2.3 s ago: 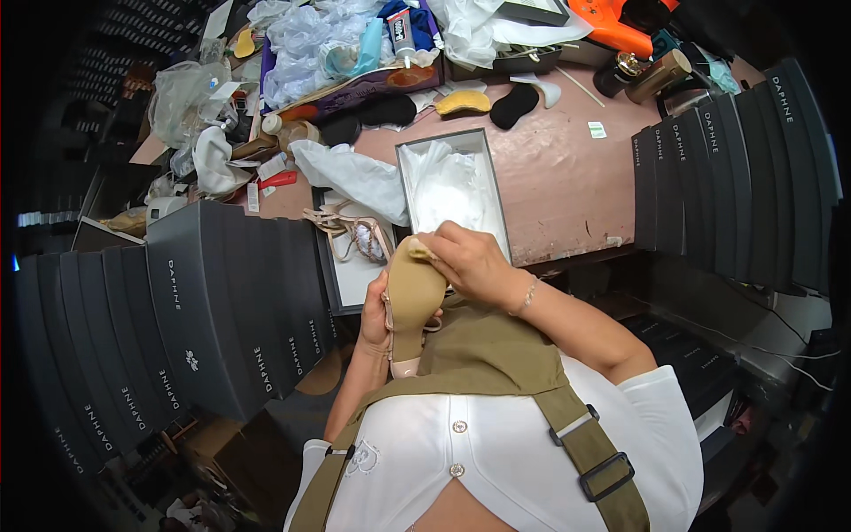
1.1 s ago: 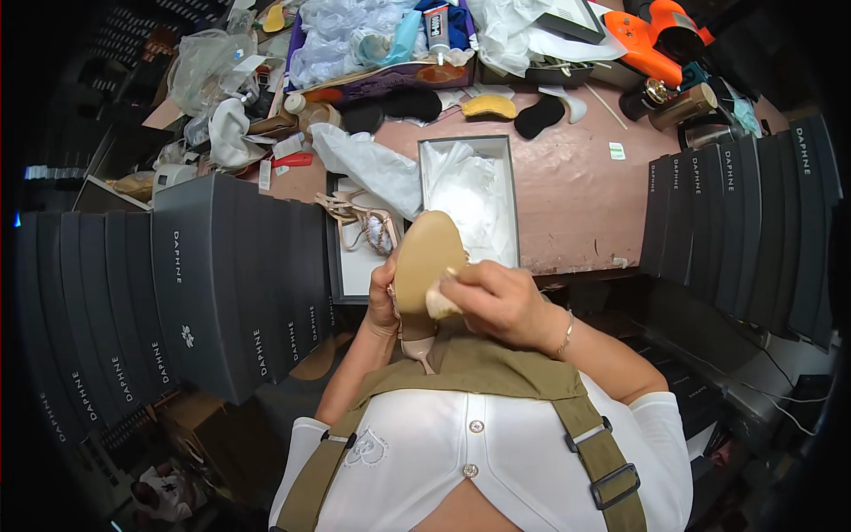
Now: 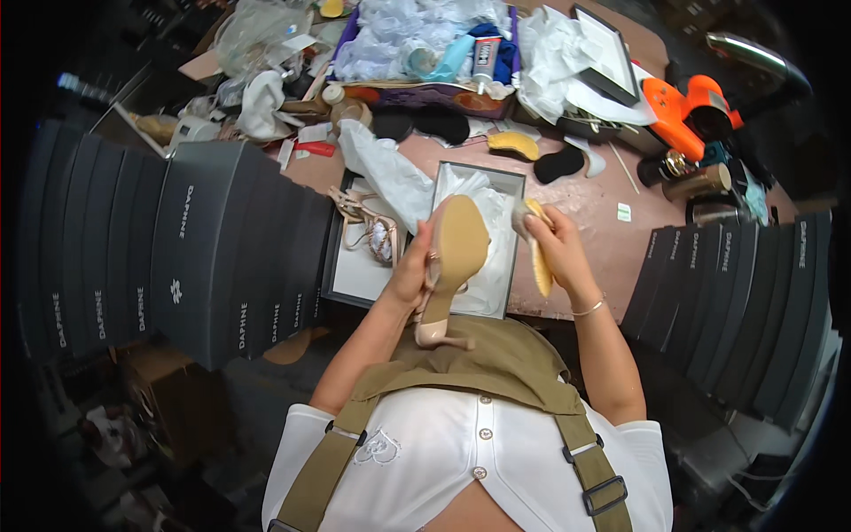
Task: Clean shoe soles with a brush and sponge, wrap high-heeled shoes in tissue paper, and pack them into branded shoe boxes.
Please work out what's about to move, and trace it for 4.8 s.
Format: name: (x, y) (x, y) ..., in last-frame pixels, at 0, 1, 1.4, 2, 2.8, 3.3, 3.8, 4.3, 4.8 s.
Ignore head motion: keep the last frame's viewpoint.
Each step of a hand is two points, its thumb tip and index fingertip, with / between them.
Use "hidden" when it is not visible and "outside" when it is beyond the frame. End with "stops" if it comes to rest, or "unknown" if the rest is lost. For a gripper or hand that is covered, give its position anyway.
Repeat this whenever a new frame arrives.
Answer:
beige high-heeled sandal: (451, 263) (491, 252) (491, 252) (491, 252) (491, 252) (491, 252) (500, 246) (490, 241) (563, 294)
beige high-heeled sandal: (370, 229) (395, 283) (407, 297) (407, 310) (399, 299) (404, 276) (383, 238) (351, 252) (364, 261)
yellow cleaning sponge: (537, 249) (486, 287) (410, 350) (413, 315) (402, 287) (554, 252) (554, 232) stops
thin white shoe bag: (386, 173) (386, 173) (386, 173) (386, 173) (386, 173) (386, 173) (386, 173) (386, 173) (428, 201)
left hand: (422, 224)/(457, 213) (370, 243)/(405, 253) (382, 270)/(411, 274) (380, 271)/(410, 274) (369, 265)/(401, 262) (376, 234)/(414, 247) (383, 253)/(399, 228) (371, 276)/(369, 245) (408, 160)/(415, 159)
right hand: (525, 217)/(523, 222) (479, 269)/(473, 253) (423, 353)/(412, 347) (425, 327)/(421, 319) (423, 317)/(422, 311) (545, 235)/(549, 227) (487, 281)/(500, 247) (475, 269)/(489, 239) (576, 328)/(575, 275)

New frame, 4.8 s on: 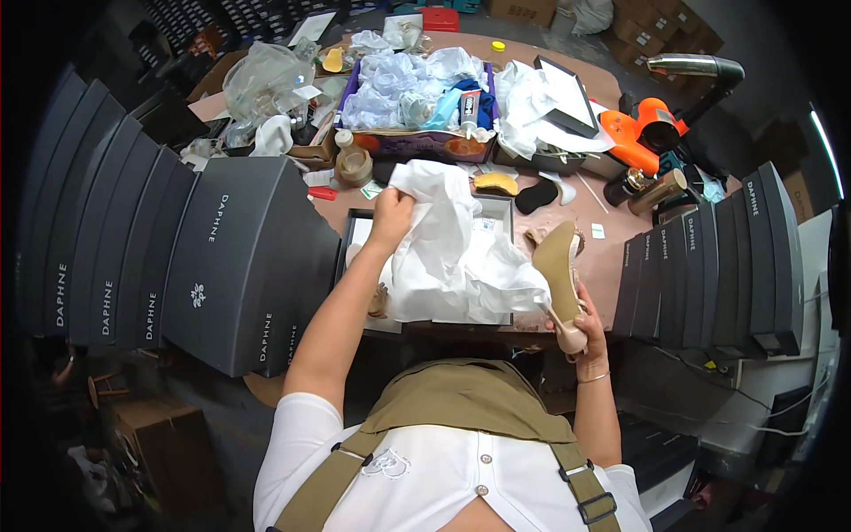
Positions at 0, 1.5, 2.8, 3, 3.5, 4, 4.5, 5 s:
beige high-heeled sandal: (560, 282) (577, 258) (574, 276) (566, 273) (490, 367) (460, 425) (462, 428) (500, 409)
thin white shoe bag: (428, 233) (397, 328) (454, 406) (445, 405) (443, 393) (418, 453) (424, 423) (409, 440)
left hand: (413, 195)/(418, 195) (370, 320)/(375, 301) (402, 418)/(405, 408) (416, 420)/(411, 403) (409, 360)/(429, 349) (443, 400)/(467, 408) (437, 402)/(463, 397) (396, 417)/(420, 398)
right hand: (575, 315)/(565, 276) (530, 269)/(529, 263) (497, 369)/(505, 355) (546, 279)/(568, 248) (524, 393)/(509, 359) (486, 454)/(482, 422) (460, 465)/(453, 435) (519, 421)/(510, 379)

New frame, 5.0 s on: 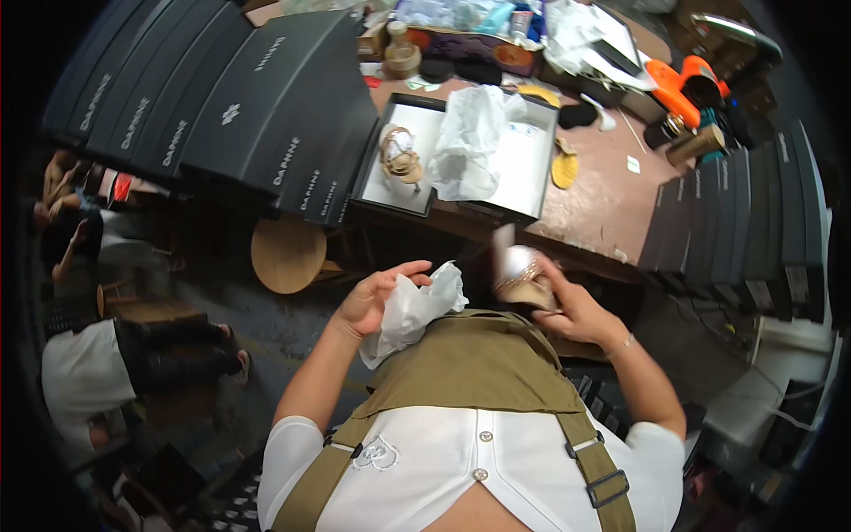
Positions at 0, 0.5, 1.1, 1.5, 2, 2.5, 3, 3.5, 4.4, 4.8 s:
beige high-heeled sandal: (521, 277) (510, 285) (516, 265) (580, 201) (608, 204) (590, 174) (596, 166) (616, 187) hidden hidden
thin white shoe bag: (412, 310) (411, 146) (479, 207) (537, 167) (577, 150) (581, 150) (585, 160) (602, 187) (603, 197) (603, 197)
thin white shoe bag: (468, 142) (468, 142) (468, 142) (468, 142) (468, 142) (468, 142) (468, 142) (468, 142) (479, 215) (382, 268)
left hand: (404, 275)/(433, 266) (448, 132)/(431, 125) (469, 222)/(474, 208) (540, 165)/(538, 155) (603, 200)/(619, 183) (582, 178)/(586, 163) (586, 222)/(591, 208) (599, 234)/(605, 222) (457, 204)/(468, 186) (332, 302)/(329, 287)
right hand: (538, 312)/(534, 256) (572, 325)/(514, 255) (550, 255)/(500, 258) (586, 203)/(548, 204) (596, 179)/(573, 180) (572, 193)/(577, 181) (593, 180)/(574, 170) (599, 182)/(591, 169) (510, 187)/(503, 175) (378, 162)/(400, 131)

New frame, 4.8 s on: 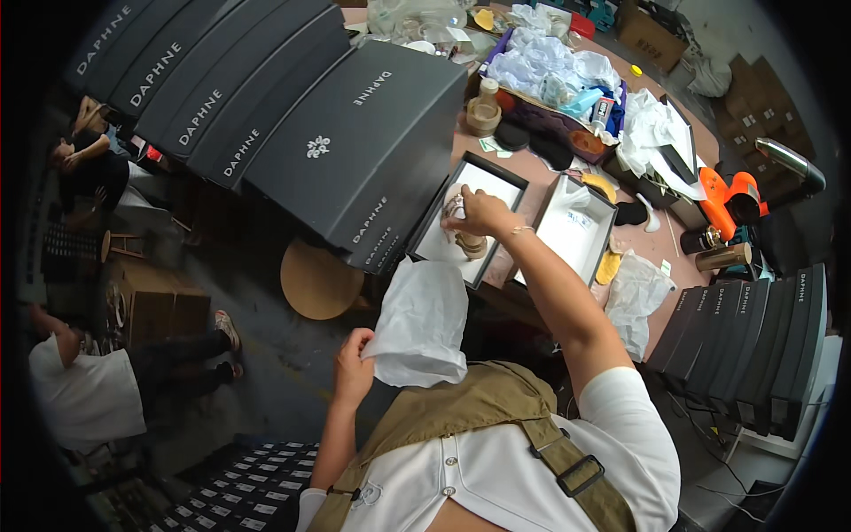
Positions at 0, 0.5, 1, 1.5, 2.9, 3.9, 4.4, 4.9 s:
beige high-heeled sandal: (463, 223) (473, 237) (511, 270) (577, 321) (560, 318) (505, 278) (623, 287) hidden
thin white shoe bag: (419, 323) (435, 322) (478, 315) (493, 260) (537, 244) (494, 264) (618, 289) (650, 302)
left hand: (369, 352)/(371, 337) (407, 308)/(411, 288) (502, 289)/(497, 248) (500, 226)/(495, 218) (559, 301)/(582, 282) (479, 285)/(501, 284) (602, 327)/(600, 297) (592, 216)/(585, 212)
right hand: (444, 227)/(470, 197) (477, 281)/(489, 217) (506, 334)/(520, 276) (619, 355)/(589, 283) (579, 292)/(559, 283) (488, 283)/(491, 260) (625, 301)/(617, 285) (643, 308)/(640, 296)

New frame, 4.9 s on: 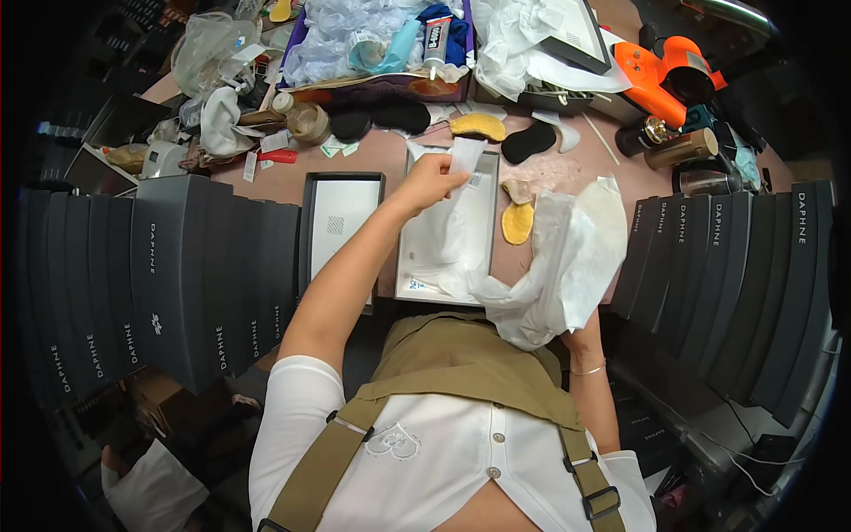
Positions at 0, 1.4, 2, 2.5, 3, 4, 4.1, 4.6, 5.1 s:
beige high-heeled sandal: hidden hidden hidden hidden hidden hidden hidden (432, 196) (431, 226)
thin white shoe bag: (577, 263) (491, 228) (645, 222) (575, 261) (585, 246) (585, 210) (579, 208) (432, 192) (431, 226)
long ribbed white tissue sheet: (455, 233) (357, 191) (432, 239) (433, 279) (430, 255) (483, 237) (480, 236) (447, 238) (448, 243)
left hand: (466, 181)/(459, 178) (296, 188)/(319, 161) (312, 269)/(305, 264) (430, 216)/(434, 214) (464, 261)/(466, 237) (432, 198)/(425, 189) (433, 200)/(424, 190) (399, 166)/(427, 165) (359, 252)/(347, 236)
right hand: (559, 288)/(557, 264) (510, 223)/(468, 203) (642, 235)/(639, 217) (577, 276)/(577, 260) (580, 260)/(581, 245) (599, 226)/(612, 201) (600, 221)/(614, 195) (462, 225)/(464, 211) (448, 254)/(453, 240)

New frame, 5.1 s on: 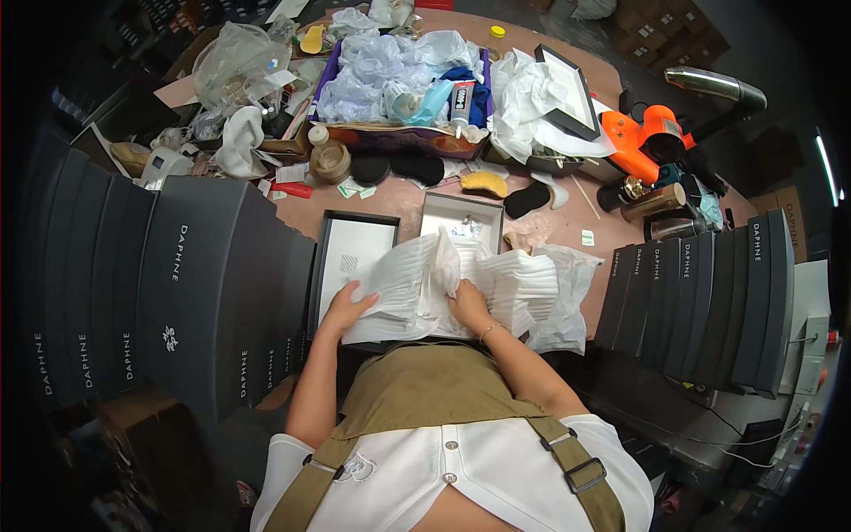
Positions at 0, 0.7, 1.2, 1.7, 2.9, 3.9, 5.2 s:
thin white shoe bag: (565, 299) (565, 299) (565, 299) (565, 299) (565, 299) (582, 236) (457, 259)
long ribbed white tissue sheet: (459, 286) (474, 293) (469, 288) (477, 284) (495, 280) (477, 287) (499, 275)
left hand: (372, 292)/(359, 275) (404, 290)/(371, 238) (366, 305)/(363, 299) (364, 305)/(370, 322) (460, 309)/(458, 269) (504, 220)/(525, 255) (484, 273)/(454, 258)
right hand: (450, 298)/(455, 286) (483, 255)/(498, 244) (513, 253)/(512, 246) (444, 296)/(457, 281) (538, 227)/(537, 228) (592, 265)/(589, 250) (494, 330)/(490, 326)

